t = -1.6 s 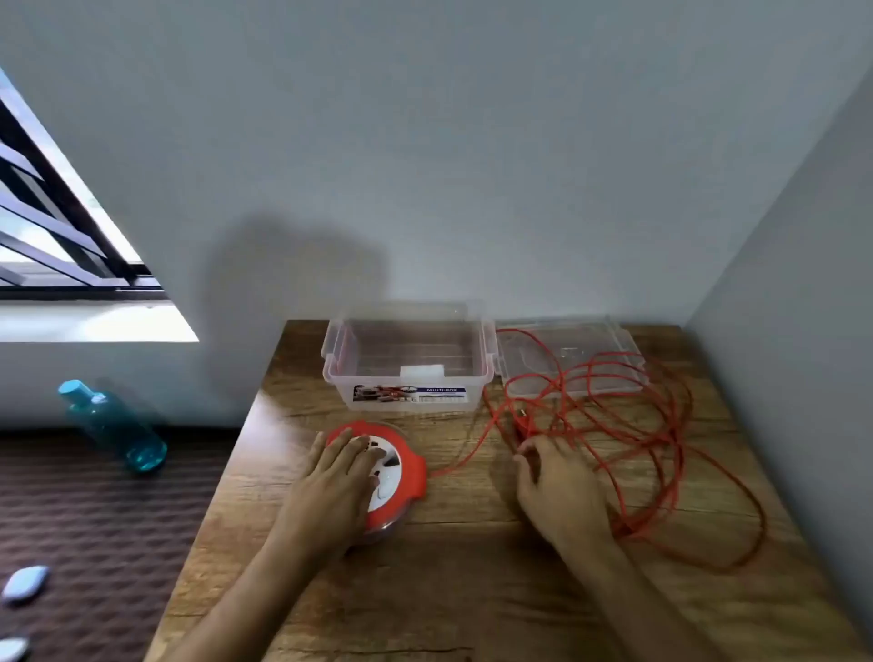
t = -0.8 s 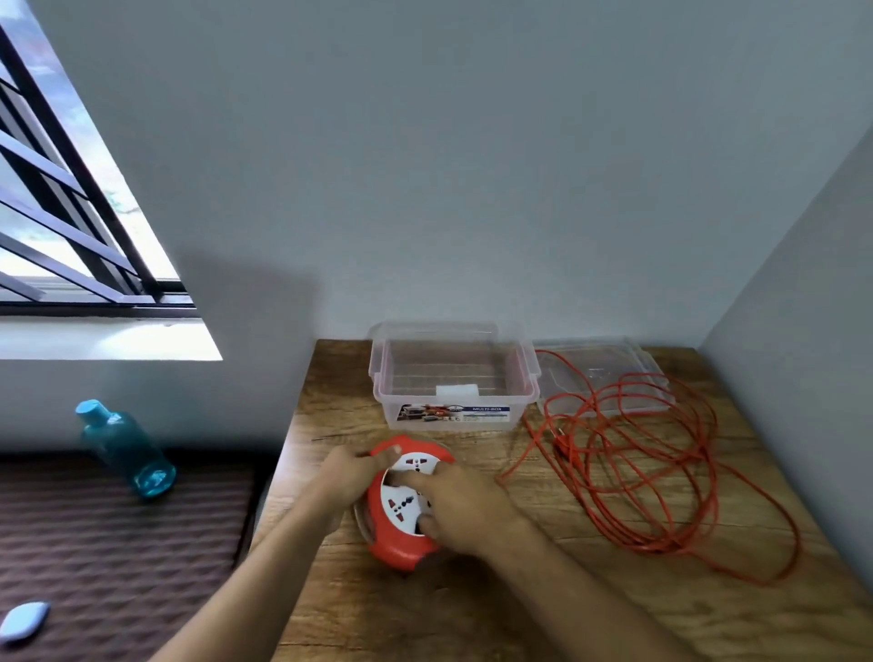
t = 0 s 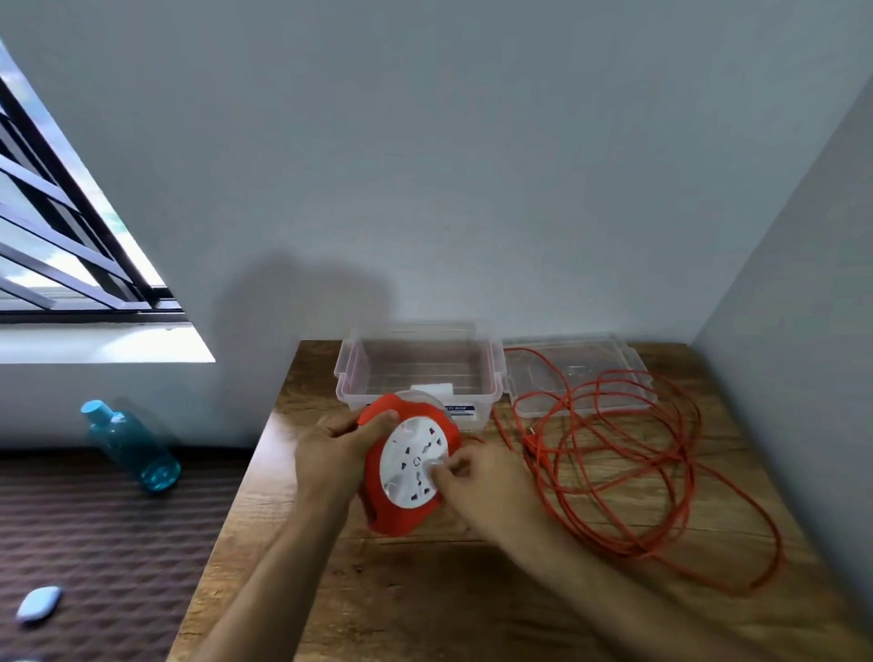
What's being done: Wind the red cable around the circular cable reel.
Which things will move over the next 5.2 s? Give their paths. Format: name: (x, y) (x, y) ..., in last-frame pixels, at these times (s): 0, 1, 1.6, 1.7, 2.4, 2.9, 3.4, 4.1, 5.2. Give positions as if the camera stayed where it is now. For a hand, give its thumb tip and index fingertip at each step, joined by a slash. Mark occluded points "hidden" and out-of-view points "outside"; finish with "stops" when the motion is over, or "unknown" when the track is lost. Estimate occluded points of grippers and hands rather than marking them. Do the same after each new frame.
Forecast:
red and white cable reel: (408, 461) (419, 438) (425, 426) (428, 418) (443, 421) (443, 416) (447, 420) (451, 419) (439, 420)
red cable with plug: (621, 467) (627, 465) (635, 455) (629, 463) (638, 456) (636, 454) (638, 453) (629, 460) (634, 448)
left hand: (393, 411)/(380, 410) (404, 383)/(395, 390) (413, 364)/(407, 375) (421, 364)/(415, 369) (427, 362)/(420, 368) (435, 358)/(425, 357) (422, 366)/(425, 371) (445, 369)/(439, 366) (442, 361)/(435, 366)
right hand: (430, 464)/(436, 466) (448, 446)/(451, 413) (414, 446)/(414, 383) (409, 414)/(444, 378) (454, 466)/(442, 395) (446, 438)/(426, 388) (473, 432)/(457, 396) (433, 418)/(469, 374) (455, 444)/(421, 400)

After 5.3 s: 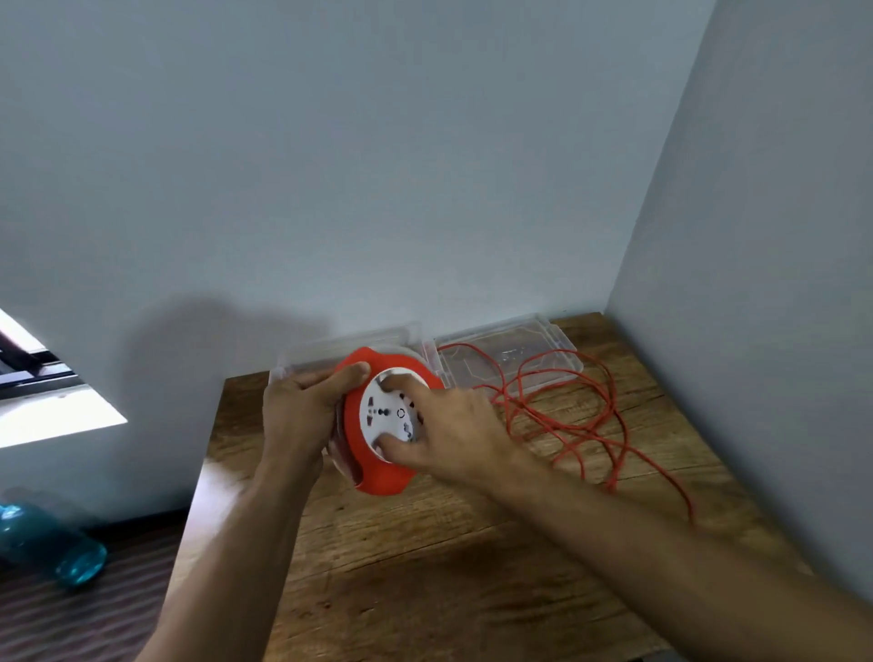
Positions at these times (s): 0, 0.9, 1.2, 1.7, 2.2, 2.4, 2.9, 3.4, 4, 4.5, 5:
red and white cable reel: (387, 419) (384, 443) (377, 439) (379, 416) (375, 457) (372, 452) (389, 439) (385, 462) (399, 432) (379, 459) (393, 444)
red cable with plug: (573, 420) (566, 398) (562, 407) (557, 421) (560, 403) (559, 399) (561, 438) (559, 414) (567, 432) (562, 407) (558, 428)
left hand: (370, 367)/(364, 367) (372, 380)/(369, 388) (366, 379)/(361, 384) (343, 370)/(337, 365) (362, 386)/(363, 400) (364, 387)/(359, 397) (372, 395)/(362, 387) (375, 391)/(371, 406) (381, 383)/(369, 380) (369, 393)/(369, 408) (378, 384)/(368, 383)
right hand: (379, 433)/(383, 371) (436, 437)/(380, 462) (405, 453)/(351, 437) (386, 429)/(401, 388) (428, 457)/(357, 467) (420, 461)/(354, 463) (388, 418)/(389, 442) (420, 469)/(371, 472) (390, 411)/(420, 416) (432, 477)/(375, 486) (380, 463)/(394, 401)

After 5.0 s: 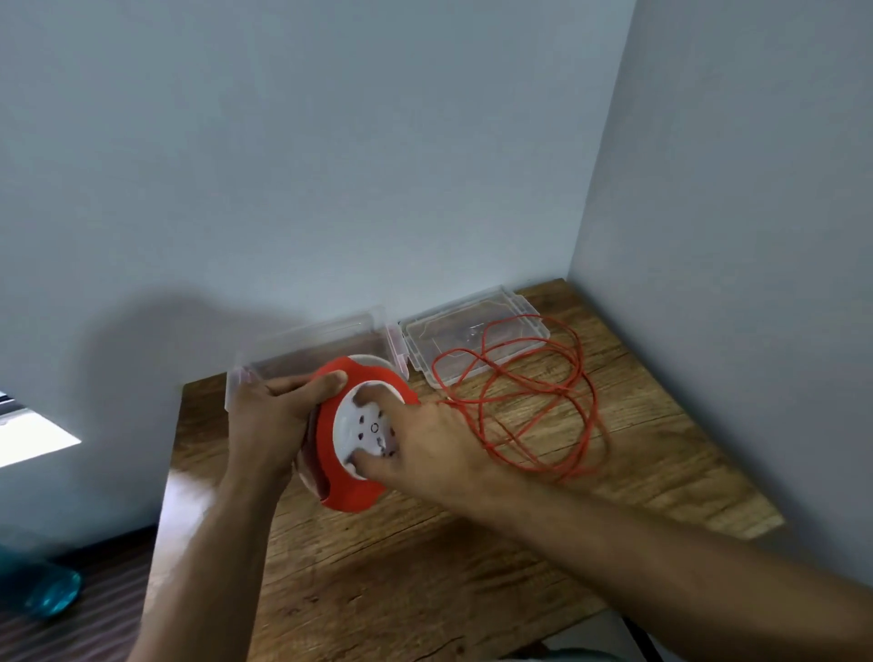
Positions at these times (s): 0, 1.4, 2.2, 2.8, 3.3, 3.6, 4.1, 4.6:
red and white cable reel: (362, 431) (353, 427) (356, 452) (364, 430) (356, 432) (357, 441) (364, 413) (354, 427)
red cable with plug: (525, 396) (526, 389) (527, 375) (523, 401) (534, 377) (536, 375) (517, 410) (523, 392)
left hand: (339, 372)/(329, 372) (340, 369)/(329, 368) (344, 382)/(338, 401) (350, 382)/(338, 381) (337, 373)/(334, 384) (351, 375)/(351, 385) (355, 366)/(337, 360) (338, 365)/(334, 373)
right hand: (350, 452)/(358, 388) (352, 451)/(348, 386) (404, 456)/(345, 465) (356, 412)/(383, 409) (402, 447)/(351, 448) (400, 448)/(343, 446) (371, 391)/(375, 411) (392, 454)/(340, 441)

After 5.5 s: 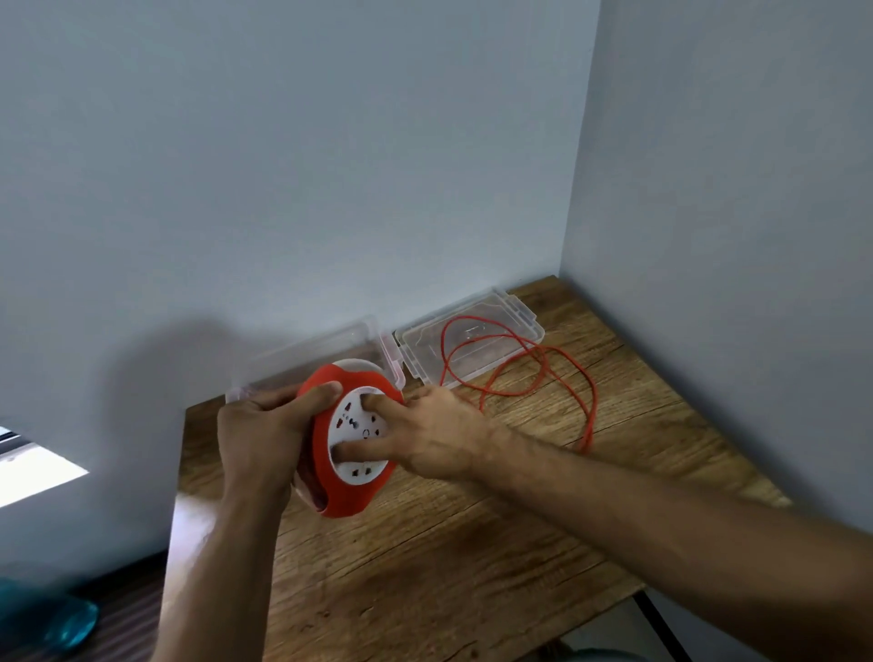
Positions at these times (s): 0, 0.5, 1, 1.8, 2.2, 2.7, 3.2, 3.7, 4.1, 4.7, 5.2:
red and white cable reel: (351, 437) (367, 438) (353, 448) (351, 453) (367, 446) (353, 449) (360, 408) (364, 416) (354, 422) (356, 411) (363, 416)
red cable with plug: (518, 377) (522, 396) (516, 373) (524, 395) (518, 412) (535, 385) (515, 405) (534, 390) (537, 388) (527, 401) (545, 402)
left hand: (339, 382)/(330, 381) (343, 389)/(329, 387) (340, 386)/(333, 398) (333, 399)/(333, 395) (339, 398)/(329, 398) (337, 385)/(336, 400) (340, 362)/(333, 352) (333, 366)/(333, 372) (334, 367)/(333, 374) (337, 358)/(326, 356) (326, 371)/(321, 375)
right hand: (381, 455)/(337, 438) (367, 412)/(385, 425) (405, 446)/(352, 463) (368, 474)/(329, 437) (363, 422)/(369, 448) (402, 457)/(343, 464) (341, 417)/(369, 363) (404, 436)/(355, 424) (380, 449)/(346, 401) (353, 428)/(361, 369) (390, 411)/(393, 379)

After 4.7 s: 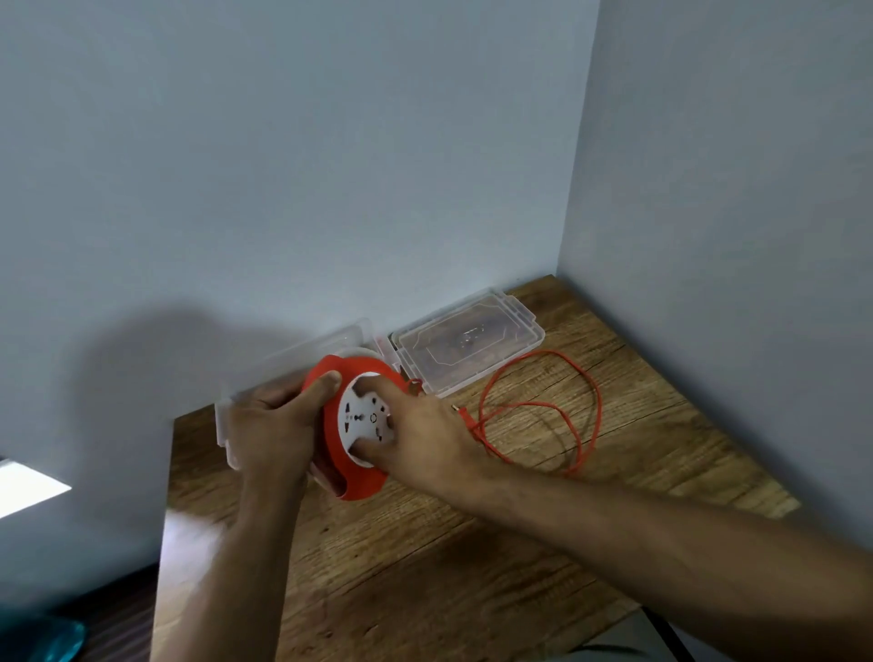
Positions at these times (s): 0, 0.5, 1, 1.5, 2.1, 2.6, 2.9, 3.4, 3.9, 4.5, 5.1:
red and white cable reel: (357, 423) (364, 428) (367, 443) (385, 431) (367, 448) (370, 420) (379, 427) (378, 447) (384, 438) (394, 449) (396, 457)
red cable with plug: (535, 408) (554, 410) (522, 480) (558, 419) (588, 412) (598, 390) (521, 350) (509, 344) (499, 384) (524, 395) (538, 393)
left hand: (336, 368)/(325, 367) (324, 382)/(319, 386) (348, 378)/(348, 388) (368, 384)/(356, 376) (349, 382)/(343, 397) (348, 368)/(340, 368) (360, 385)/(342, 371) (351, 387)/(347, 394) (366, 382)/(360, 386) (368, 394)/(362, 391) (378, 394)/(371, 396)
right hand: (353, 440)/(361, 379) (393, 422)/(395, 388) (411, 451)/(351, 455) (369, 412)/(398, 404) (424, 445)/(368, 456) (367, 441)/(375, 376) (378, 391)/(378, 429) (416, 448)/(372, 453) (378, 465)/(379, 402) (396, 428)/(398, 453) (448, 457)/(394, 468)

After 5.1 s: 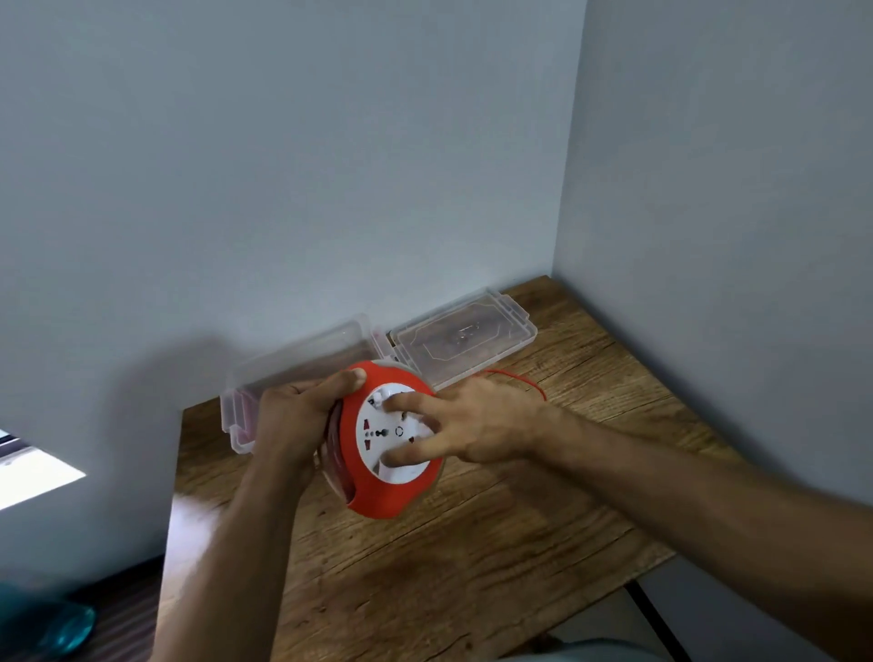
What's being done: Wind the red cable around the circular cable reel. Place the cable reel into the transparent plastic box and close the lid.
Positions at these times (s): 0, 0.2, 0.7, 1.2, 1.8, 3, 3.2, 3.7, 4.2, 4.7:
red and white cable reel: (385, 437) (380, 439) (386, 421) (374, 445) (362, 426) (373, 447) (371, 464) (296, 364) (309, 378) (323, 395)
red cable with plug: (518, 379) (520, 385) (455, 380) hidden hidden (428, 386) (414, 389) (335, 280) (346, 317) (357, 345)
left hand: (368, 377)/(363, 381) (368, 375)/(365, 385) (367, 369)/(360, 365) (347, 388)/(353, 385) (342, 367)/(340, 370) (323, 421)/(318, 414) (313, 452)/(316, 450) (229, 368)/(254, 369) (252, 362)/(254, 350) (283, 380)/(275, 353)
right hand: (435, 439)/(382, 447) (421, 447)/(367, 453) (371, 427)/(397, 376) (422, 456)/(372, 451) (373, 447)/(337, 396) (403, 425)/(403, 448) (388, 453)/(397, 440) (325, 320)/(334, 300) (326, 334)/(343, 313) (368, 356)/(367, 351)

